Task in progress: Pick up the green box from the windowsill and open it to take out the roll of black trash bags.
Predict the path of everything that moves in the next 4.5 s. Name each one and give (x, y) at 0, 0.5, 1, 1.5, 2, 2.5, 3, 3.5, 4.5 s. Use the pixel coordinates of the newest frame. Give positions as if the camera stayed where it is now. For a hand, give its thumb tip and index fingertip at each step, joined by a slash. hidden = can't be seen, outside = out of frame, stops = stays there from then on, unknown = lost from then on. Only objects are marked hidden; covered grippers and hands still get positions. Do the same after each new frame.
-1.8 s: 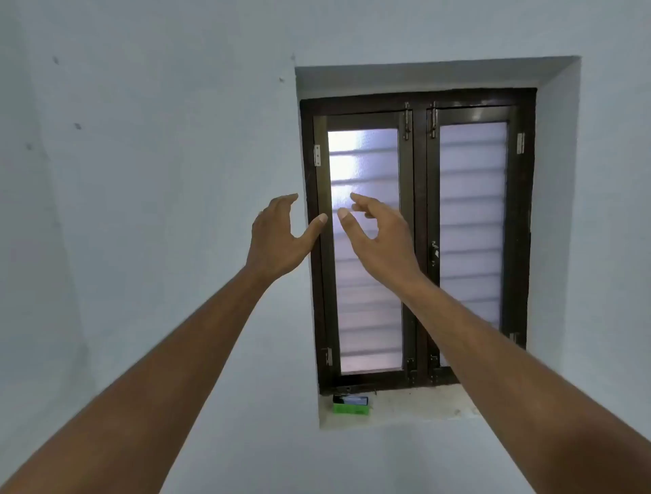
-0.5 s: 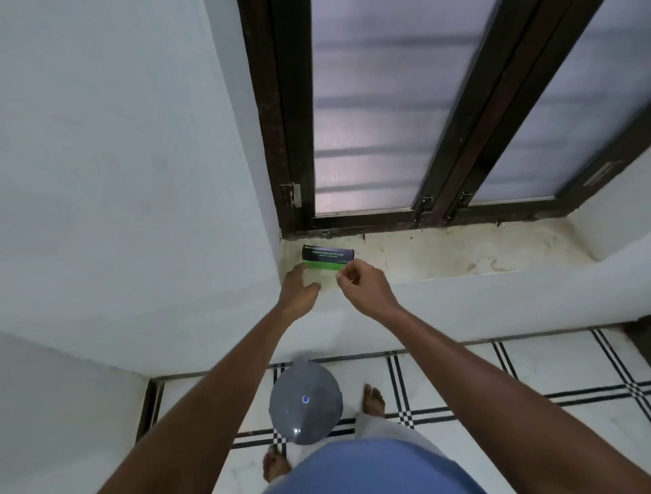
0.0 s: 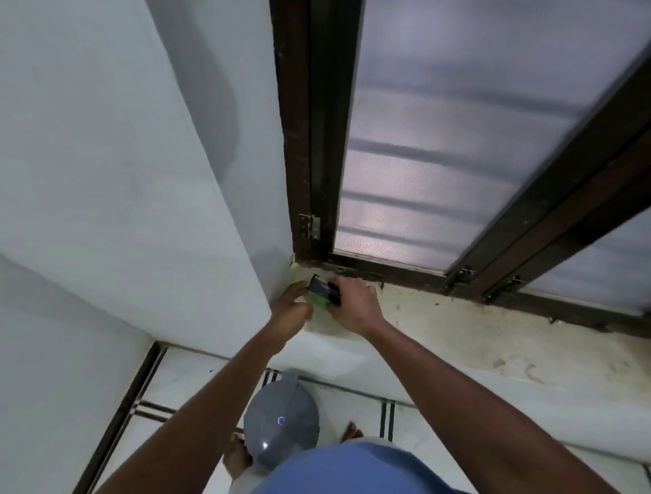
green and black box: (322, 292) (332, 297) (341, 300) (339, 302) (336, 303) (339, 306) (342, 310) (345, 313) (317, 302)
left hand: (306, 315)/(310, 285) (308, 320)/(320, 291) (341, 284)/(339, 281) (336, 280)/(343, 285) (332, 284)/(335, 285) (334, 287)/(337, 291) (342, 299)/(338, 290) (343, 314)/(334, 296) (351, 260)/(326, 281)
right hand: (332, 305)/(330, 281) (338, 312)/(343, 283) (327, 312)/(344, 286) (340, 294)/(350, 285) (356, 288)/(351, 288) (342, 302)/(346, 288) (329, 311)/(339, 289) (326, 318)/(341, 291) (328, 310)/(355, 271)

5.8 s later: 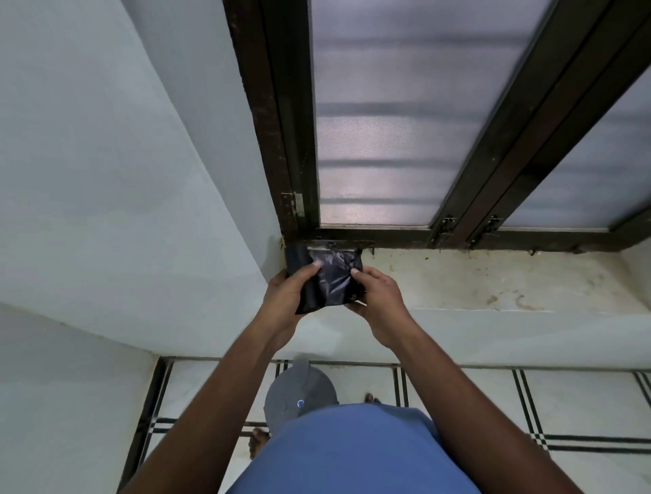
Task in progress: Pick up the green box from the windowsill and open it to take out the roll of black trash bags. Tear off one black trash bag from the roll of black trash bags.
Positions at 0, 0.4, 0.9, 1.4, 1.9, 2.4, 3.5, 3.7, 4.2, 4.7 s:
roll of black trash bags: (300, 277) (310, 281) (290, 281) (297, 292) (280, 288) (296, 286) (290, 288) (288, 289) (276, 283) (281, 284)
single black trash bag: (336, 277) (353, 315) (345, 280) (371, 298) (387, 290) (425, 290) (419, 285) (421, 298) (427, 296) (415, 286)
left hand: (318, 259)/(315, 260) (336, 279)/(320, 266) (313, 267)/(320, 266) (314, 281)/(312, 274) (297, 276)/(309, 270) (303, 269)/(314, 269) (294, 265)/(305, 267) (289, 266)/(304, 265) (294, 265)/(303, 265) (297, 264)/(304, 260)
right hand: (356, 273)/(347, 270) (321, 243)/(329, 227) (320, 266)/(349, 278) (343, 251)/(344, 227) (309, 264)/(335, 270) (324, 245)/(336, 236) (314, 262)/(322, 262) (315, 260)/(328, 268) (311, 263)/(332, 263) (305, 259)/(318, 268)

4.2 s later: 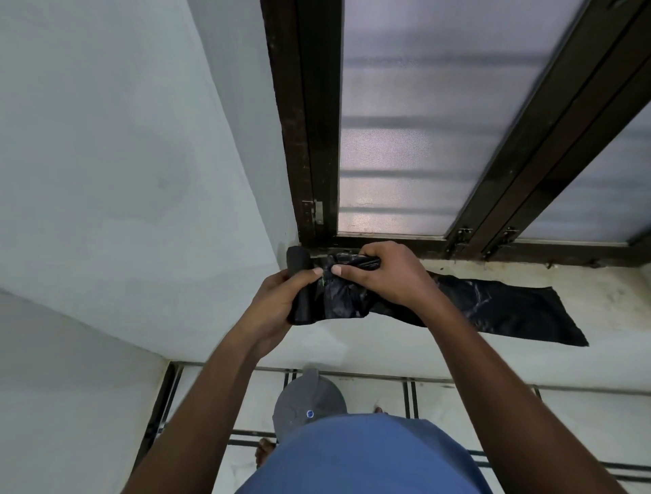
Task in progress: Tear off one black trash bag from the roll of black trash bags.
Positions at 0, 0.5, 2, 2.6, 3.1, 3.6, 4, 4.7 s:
roll of black trash bags: (300, 285) (304, 287) (295, 284) (293, 277) (289, 271) (305, 278) (295, 286) (326, 295)
single black trash bag: (448, 301) (436, 292) (409, 313) (418, 294) (412, 271) (394, 272) (394, 263) (371, 245)
left hand: (318, 268)/(326, 269) (321, 267)/(326, 265) (314, 267)/(317, 275) (312, 259)/(312, 272) (308, 256)/(310, 262) (333, 270)/(318, 286) (320, 277)/(306, 293) (363, 293)/(344, 298)
right hand: (334, 267)/(353, 269) (328, 263)/(340, 273) (340, 282)/(354, 299) (326, 271)/(327, 272) (319, 246)/(323, 263) (319, 238)/(336, 265) (316, 244)/(327, 269) (375, 220)/(371, 230)

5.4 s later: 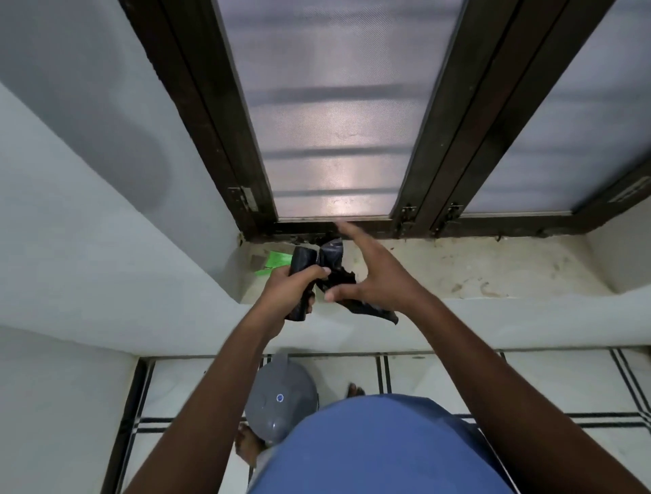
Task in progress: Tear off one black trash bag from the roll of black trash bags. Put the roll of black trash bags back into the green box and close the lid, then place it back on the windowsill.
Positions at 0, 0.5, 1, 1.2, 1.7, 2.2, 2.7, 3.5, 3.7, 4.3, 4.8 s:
roll of black trash bags: (301, 282) (293, 284) (307, 279) (315, 271) (284, 265) (263, 285) (241, 307) (260, 245) (259, 240) (264, 239) (261, 230)
single black trash bag: (346, 283) (358, 260) (366, 267) (363, 260) stops
left hand: (326, 269)/(322, 278) (313, 263)/(305, 274) (308, 263)/(313, 264) (317, 258)/(315, 257) (278, 273)/(263, 262) (273, 297)/(267, 270) (252, 313)/(246, 310) (269, 244)/(267, 241) (269, 238)/(266, 234) (259, 249)/(284, 232) (264, 239)/(255, 227)
right hand: (324, 290)/(336, 223) (370, 250)/(377, 248) (373, 255)/(403, 243) (383, 243)/(392, 234) (303, 279)/(302, 245) (290, 292)/(280, 259) (281, 266)/(268, 235) (270, 253)/(280, 240) (269, 251)/(279, 241) (271, 269)/(281, 237) (274, 265)/(292, 232)

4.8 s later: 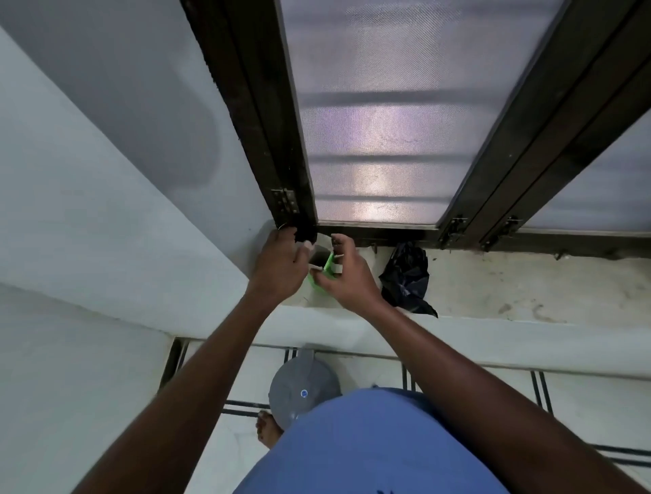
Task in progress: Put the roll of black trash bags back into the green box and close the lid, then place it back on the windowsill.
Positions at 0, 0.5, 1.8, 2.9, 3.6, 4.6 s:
green and black box: (323, 263) (337, 257) (337, 258) (339, 263) (339, 260) (329, 264)
roll of black trash bags: (301, 234) (292, 249) (287, 244) (328, 249) (335, 250) (326, 253)
left hand: (304, 245)/(295, 231) (287, 263)/(273, 229) (292, 239)/(274, 244) (325, 249)/(323, 234) (331, 264)/(335, 258) (314, 264)/(319, 256)
right hand: (312, 272)/(332, 237) (330, 264)/(348, 243) (330, 266)/(349, 249) (322, 269)/(339, 246) (330, 267)/(341, 250) (329, 270)/(334, 254)

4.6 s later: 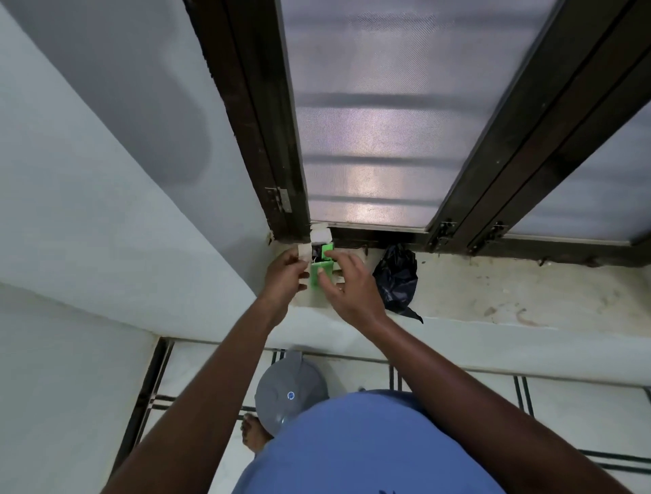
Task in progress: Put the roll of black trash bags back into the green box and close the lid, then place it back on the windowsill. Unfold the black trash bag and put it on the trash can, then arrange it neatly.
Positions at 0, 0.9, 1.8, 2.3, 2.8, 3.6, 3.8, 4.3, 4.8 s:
green and black box: (320, 264) (319, 265) (320, 257) (320, 260) (303, 269) (295, 263) stops
single black trash bag: (397, 280) (397, 280) (397, 280) (397, 280) (397, 280) (365, 294) (356, 303) (302, 395) (184, 472)
left hand: (305, 263)/(310, 256) (302, 255)/(321, 249) (326, 265)/(296, 244) (331, 267)/(313, 241) (291, 269)/(287, 271) (341, 318)/(343, 325) (333, 302)/(330, 317) (241, 346)/(241, 348) (166, 439)/(171, 447)
right hand: (321, 269)/(325, 254) (333, 240)/(331, 233) (321, 257)/(327, 239) (322, 263)/(317, 237) (327, 280)/(324, 265) (355, 317)/(356, 318) (344, 299)/(349, 304) (303, 324)/(311, 348) (239, 412)/(243, 416)

